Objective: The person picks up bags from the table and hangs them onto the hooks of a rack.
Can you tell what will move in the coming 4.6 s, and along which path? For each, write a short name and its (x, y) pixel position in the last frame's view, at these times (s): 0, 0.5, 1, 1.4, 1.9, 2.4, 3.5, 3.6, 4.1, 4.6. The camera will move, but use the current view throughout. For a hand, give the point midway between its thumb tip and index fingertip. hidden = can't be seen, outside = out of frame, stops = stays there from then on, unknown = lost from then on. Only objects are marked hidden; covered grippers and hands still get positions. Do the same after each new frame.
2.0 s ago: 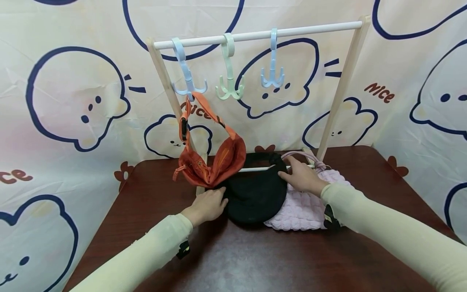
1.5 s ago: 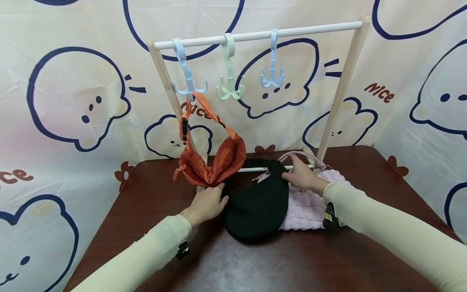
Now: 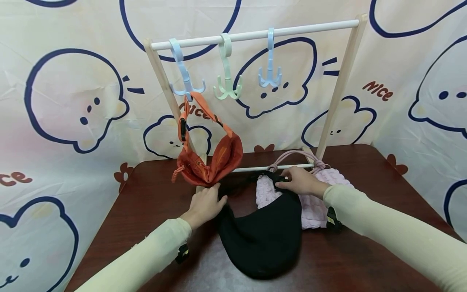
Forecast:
left hand: (219, 191) (222, 199) (220, 203) (221, 196) (217, 197) (214, 196) (211, 188) (211, 187) (210, 185) (209, 183)
right hand: (273, 182) (277, 186) (275, 186) (276, 186) (279, 186) (282, 188) (283, 186) stops

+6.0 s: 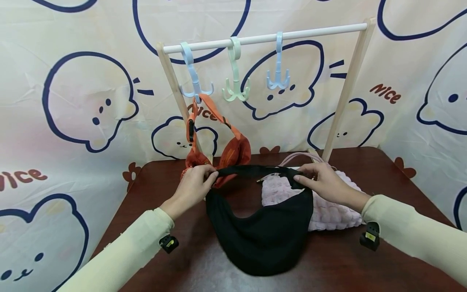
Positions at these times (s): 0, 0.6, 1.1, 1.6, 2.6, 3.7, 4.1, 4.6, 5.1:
black crescent shoulder bag: (263, 241) (260, 237) (259, 234) (258, 232) (256, 226) (257, 214) (256, 211) (256, 207) (256, 205)
left hand: (214, 175) (212, 171) (212, 167) (212, 165) (210, 161) (209, 154) (210, 152) (209, 150) (209, 147)
right hand: (290, 177) (288, 175) (289, 173) (289, 172) (285, 167) (285, 161) (285, 158) (286, 154) (286, 151)

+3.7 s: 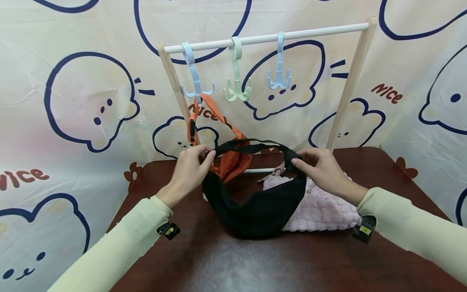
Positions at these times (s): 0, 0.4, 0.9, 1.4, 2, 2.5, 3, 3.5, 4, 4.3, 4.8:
black crescent shoulder bag: (258, 214) (257, 211) (257, 207) (257, 205) (256, 201) (256, 199) (255, 195) (254, 193) (254, 191) stops
left hand: (210, 154) (211, 152) (210, 150) (210, 147) (209, 144) (210, 139) (209, 135) (209, 133) (207, 131) (207, 129) (205, 126)
right hand: (287, 161) (286, 158) (287, 154) (287, 151) (284, 148) (284, 146) (284, 141) (283, 138) (282, 135) (280, 133) (278, 129)

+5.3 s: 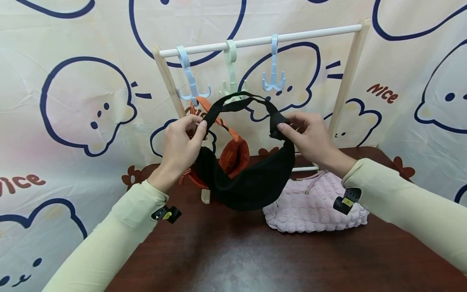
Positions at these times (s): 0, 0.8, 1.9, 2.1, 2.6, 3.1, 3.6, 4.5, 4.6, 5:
black crescent shoulder bag: (249, 187) (249, 181) (247, 178) (247, 177) (246, 176) (247, 178) (248, 180) (247, 183) stops
left hand: (201, 124) (201, 113) (202, 102) (204, 100) (206, 101) (208, 103) (211, 106) (213, 113) stops
right hand: (273, 125) (273, 115) (272, 109) (272, 108) (271, 109) (270, 114) (272, 117) (271, 122) (271, 123) (269, 126)

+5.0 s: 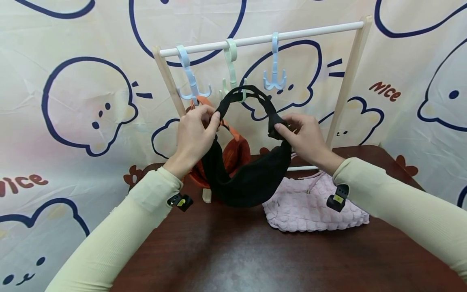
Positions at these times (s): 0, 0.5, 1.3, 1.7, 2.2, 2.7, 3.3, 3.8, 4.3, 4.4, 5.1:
left hand: (214, 115) (215, 118) (216, 120) (216, 118) (218, 124) (219, 128) (219, 129) (220, 130) (221, 133) (221, 135) (219, 141)
right hand: (270, 125) (270, 128) (269, 128) (267, 127) (265, 132) (262, 136) (260, 139) (258, 141) stops

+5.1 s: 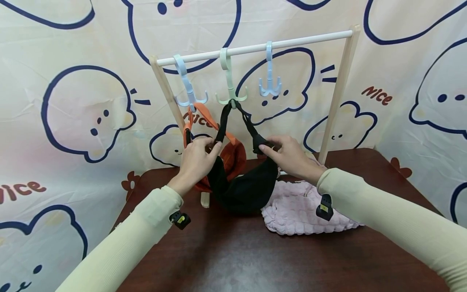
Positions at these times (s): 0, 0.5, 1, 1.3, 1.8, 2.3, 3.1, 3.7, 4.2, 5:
left hand: (216, 145) (215, 149) (215, 152) (214, 152) (214, 151) (214, 149) (211, 147) (208, 147) (204, 149) (201, 152)
right hand: (255, 147) (256, 149) (257, 150) (257, 149) (257, 147) (259, 145) (262, 144) (268, 144) (274, 146) (280, 154)

